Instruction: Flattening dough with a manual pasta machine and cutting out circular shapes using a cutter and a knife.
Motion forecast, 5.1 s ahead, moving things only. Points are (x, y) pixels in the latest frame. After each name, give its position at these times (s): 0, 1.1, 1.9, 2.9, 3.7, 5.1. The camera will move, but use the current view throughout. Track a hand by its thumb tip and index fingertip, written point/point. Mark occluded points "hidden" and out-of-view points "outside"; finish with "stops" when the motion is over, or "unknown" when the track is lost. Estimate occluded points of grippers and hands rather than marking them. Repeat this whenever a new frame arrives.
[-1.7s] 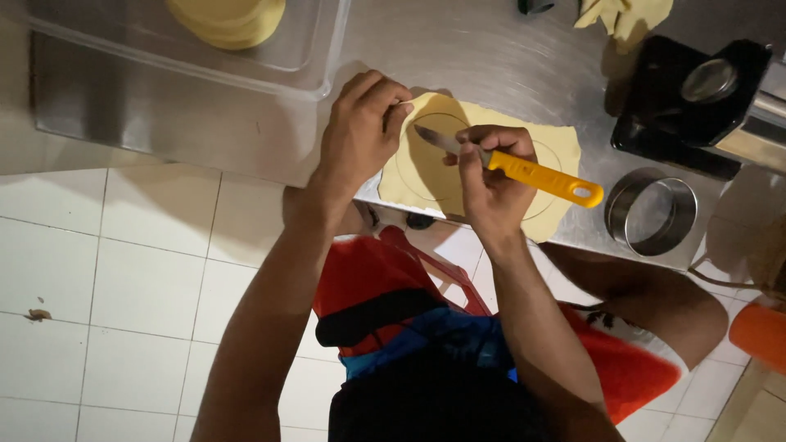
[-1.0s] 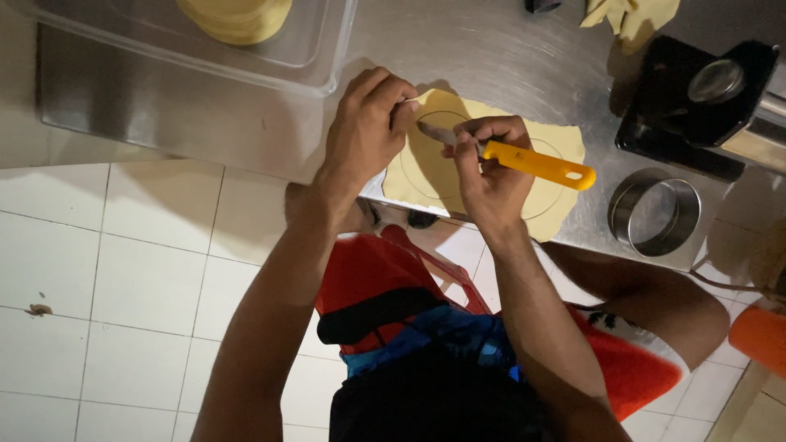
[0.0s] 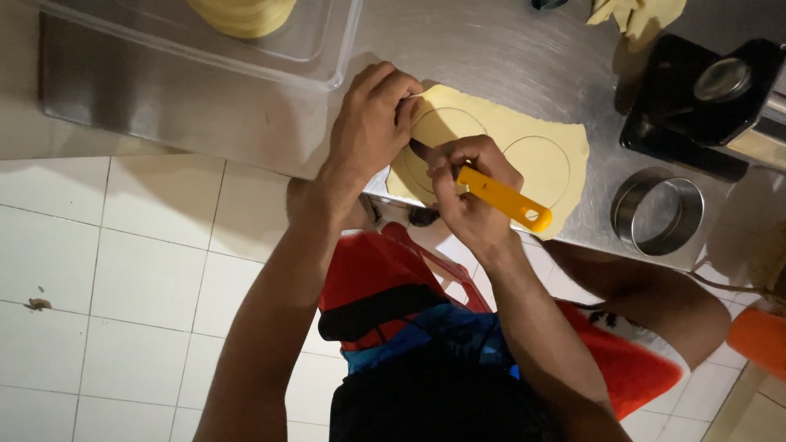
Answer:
yellow-handled knife: (480, 185) (467, 210) (459, 225) (478, 242) (500, 252) (611, 206)
right hand: (441, 158)/(451, 166) (454, 189)/(449, 195) (453, 205)/(446, 216) (465, 233)/(464, 234) (484, 250)/(485, 245) (601, 184)/(605, 193)

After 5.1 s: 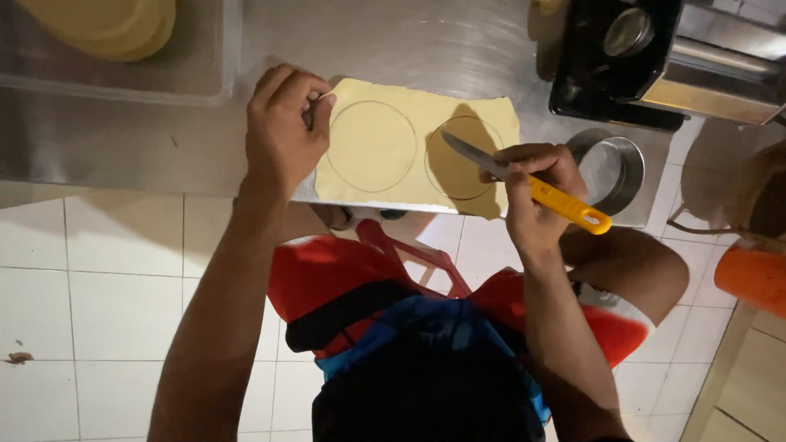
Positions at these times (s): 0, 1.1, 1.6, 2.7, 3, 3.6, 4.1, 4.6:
yellow-handled knife: (527, 182) (521, 174) (511, 182) (492, 205) (488, 211) (480, 225) (478, 233) (481, 242)
right hand: (513, 161)/(520, 170) (502, 148)/(512, 164) (493, 159)/(499, 172) (477, 188)/(480, 195) (473, 192)/(475, 200) (462, 204)/(467, 216) (468, 220)/(470, 231) (467, 228)/(468, 237)

